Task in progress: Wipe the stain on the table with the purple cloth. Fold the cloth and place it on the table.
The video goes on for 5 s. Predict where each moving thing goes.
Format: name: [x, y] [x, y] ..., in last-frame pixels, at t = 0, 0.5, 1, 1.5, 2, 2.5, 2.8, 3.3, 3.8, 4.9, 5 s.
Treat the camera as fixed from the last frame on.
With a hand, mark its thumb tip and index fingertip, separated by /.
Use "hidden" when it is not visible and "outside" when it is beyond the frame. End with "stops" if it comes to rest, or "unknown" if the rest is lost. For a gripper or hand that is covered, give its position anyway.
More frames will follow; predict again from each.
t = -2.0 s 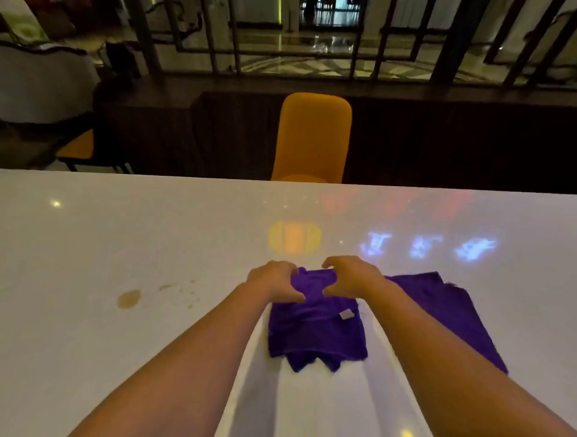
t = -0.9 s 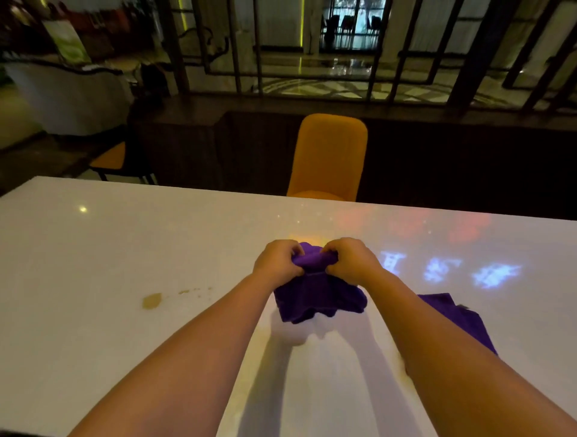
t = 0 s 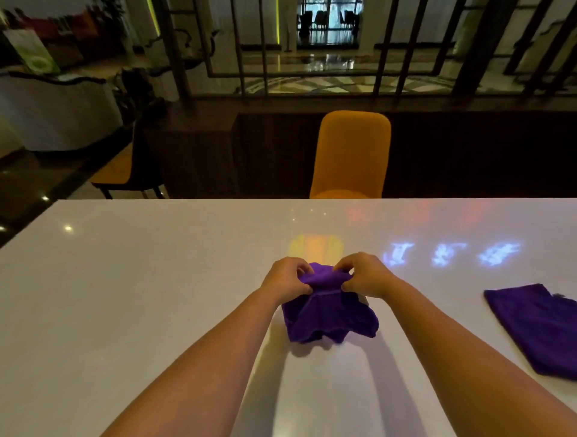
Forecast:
purple cloth: [326, 306] [306, 317] [299, 316] [296, 312] [328, 316] [253, 325] [267, 322] [264, 320] [264, 326] [380, 220] [418, 232]
left hand: [311, 290]/[312, 275] [296, 303]/[299, 287] [205, 305]/[208, 284] [203, 305]/[206, 284] [204, 306]/[207, 284] [203, 305]/[206, 285] [206, 306]/[205, 285] [255, 321]/[260, 288] [245, 309]/[250, 307] [353, 176]/[354, 166] [386, 189]/[387, 180]
right hand: [343, 284]/[333, 271] [324, 295]/[320, 301] [272, 299]/[296, 279] [270, 297]/[295, 275] [299, 302]/[320, 277] [228, 317]/[245, 288] [239, 316]/[260, 287] [266, 316]/[268, 292] [281, 309]/[275, 305] [402, 177]/[399, 163] [438, 187]/[433, 176]

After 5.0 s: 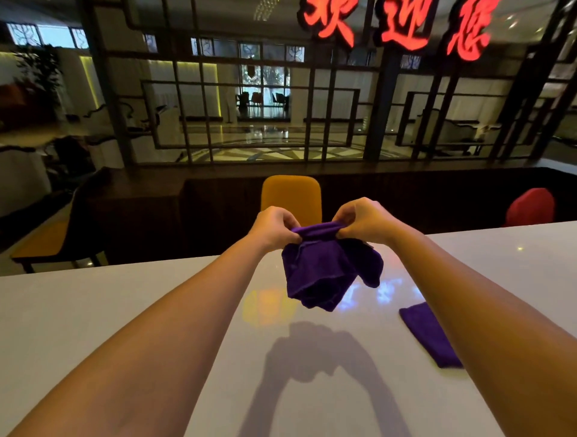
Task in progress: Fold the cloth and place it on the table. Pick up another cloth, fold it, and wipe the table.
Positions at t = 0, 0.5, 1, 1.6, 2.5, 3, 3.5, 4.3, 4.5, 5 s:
purple cloth: [325, 265] [390, 303] [385, 354] [384, 350] stops
purple cloth: [429, 333] [429, 333] [429, 333] [441, 346] [433, 343] [407, 262] [318, 265] [298, 355] [288, 369] [274, 367]
left hand: [303, 238]/[303, 233] [373, 286]/[373, 280] [369, 342]/[368, 336] [441, 317]/[426, 293] [441, 322]/[433, 311] [419, 252]/[413, 239] [321, 264]/[317, 249] [269, 349]/[271, 333] [267, 364]/[268, 346] [176, 376]/[174, 354]
right hand: [334, 235]/[330, 228] [400, 278]/[393, 274] [390, 336]/[384, 330] [453, 315]/[442, 294] [460, 322]/[450, 310] [440, 249]/[429, 237] [343, 254]/[333, 246] [301, 333]/[289, 326] [293, 357]/[288, 340] [234, 356]/[254, 333]

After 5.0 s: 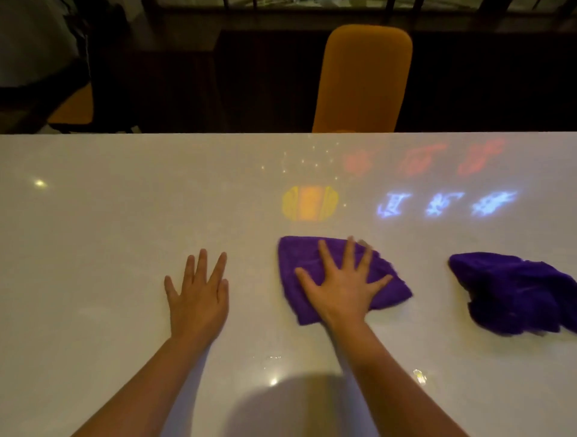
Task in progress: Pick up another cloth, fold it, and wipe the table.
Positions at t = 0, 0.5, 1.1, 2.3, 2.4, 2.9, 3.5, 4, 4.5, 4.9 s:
purple cloth: [335, 278] [301, 303] [363, 265] [311, 317] [302, 308] [301, 306] [324, 267] [344, 269] [474, 77] outside
left hand: [221, 278]/[217, 251] [224, 278]/[218, 251] [227, 281]/[218, 252] [245, 286]/[217, 249] [244, 287]/[217, 249] [245, 288]/[217, 250] [295, 263]/[286, 226] [318, 251]/[318, 241] [421, 41]/[416, 26] outside
right hand: [296, 268]/[322, 240] [260, 294]/[291, 262] [332, 251]/[352, 233] [270, 294]/[309, 273] [266, 281]/[302, 264] [254, 295]/[283, 270] [347, 266]/[341, 235] [362, 249]/[357, 244] [484, 49]/[482, 38] outside

